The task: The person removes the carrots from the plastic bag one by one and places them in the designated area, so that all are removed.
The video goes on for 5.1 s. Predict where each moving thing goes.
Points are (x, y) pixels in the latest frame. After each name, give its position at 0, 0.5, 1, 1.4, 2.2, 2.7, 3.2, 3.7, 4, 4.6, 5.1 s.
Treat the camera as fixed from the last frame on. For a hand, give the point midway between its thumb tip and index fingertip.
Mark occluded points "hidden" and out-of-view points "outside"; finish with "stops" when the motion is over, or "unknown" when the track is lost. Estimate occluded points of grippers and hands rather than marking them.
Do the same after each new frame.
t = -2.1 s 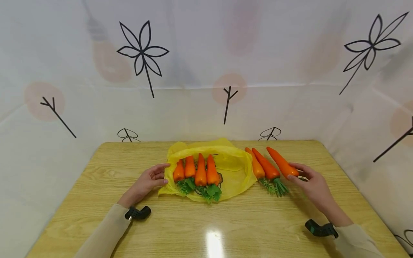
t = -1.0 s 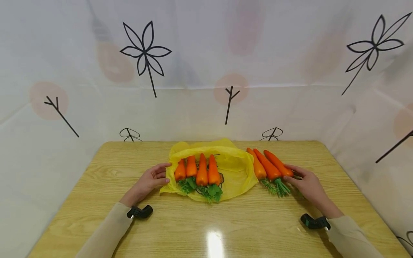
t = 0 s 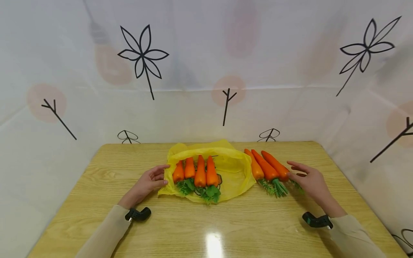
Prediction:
right hand: (294, 168) (287, 167) (271, 170) (255, 173) (227, 175) (219, 176) (213, 177) (213, 179) (215, 180) (218, 179) (222, 177)

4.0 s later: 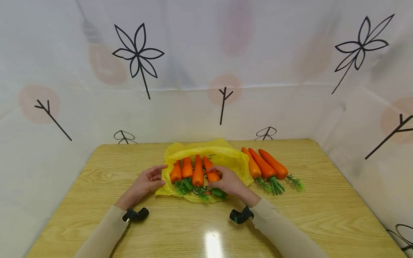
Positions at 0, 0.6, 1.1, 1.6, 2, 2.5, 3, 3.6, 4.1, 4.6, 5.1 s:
light orange carrot with broad leaves: (212, 171) (212, 170) (215, 171) (219, 170) (226, 170) (238, 171) (252, 174) (266, 176) (280, 171) (290, 165) (292, 161)
right hand: (213, 179) (216, 178) (220, 176) (225, 175) (233, 175) (245, 177) (262, 180) (277, 183) (291, 178) (300, 169) (303, 165)

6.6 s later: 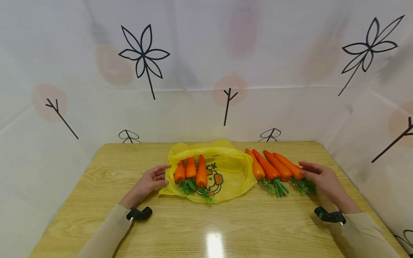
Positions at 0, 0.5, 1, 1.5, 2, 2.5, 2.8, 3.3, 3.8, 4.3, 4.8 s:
right hand: (306, 168) (301, 165) (284, 168) (263, 172) (244, 174) (221, 178) (211, 180) (204, 178) (202, 179) (206, 179) (209, 178)

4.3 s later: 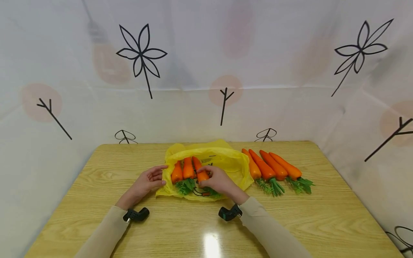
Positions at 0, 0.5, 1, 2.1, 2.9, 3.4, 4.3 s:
long orange carrot with thin sprig: (201, 171) (202, 172) (208, 168) (233, 168) (259, 175) (277, 174) (302, 163)
right hand: (203, 179) (206, 177) (214, 174) (244, 174) (274, 178) (293, 177) (315, 165)

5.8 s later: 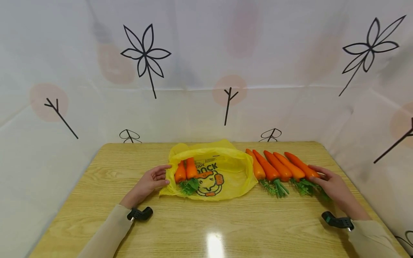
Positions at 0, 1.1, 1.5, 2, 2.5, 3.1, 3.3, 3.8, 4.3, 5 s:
right hand: (316, 172) (317, 171) (318, 168) (309, 167) (284, 172) (256, 178) (249, 179) (235, 177) (225, 174) (209, 171)

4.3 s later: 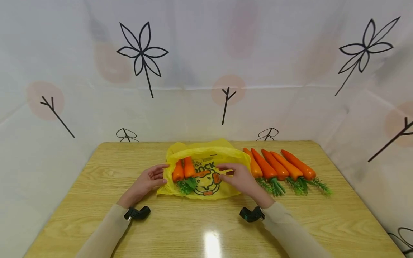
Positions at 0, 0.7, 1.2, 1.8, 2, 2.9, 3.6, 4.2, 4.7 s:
orange carrot with broad leaves: (188, 168) (188, 168) (188, 168) (189, 168) (189, 168) (192, 168) (193, 169) (196, 167) (200, 167)
right hand: (223, 173) (206, 171) (199, 170) (193, 172) (193, 173) (194, 174) (196, 173) (200, 170) (205, 169)

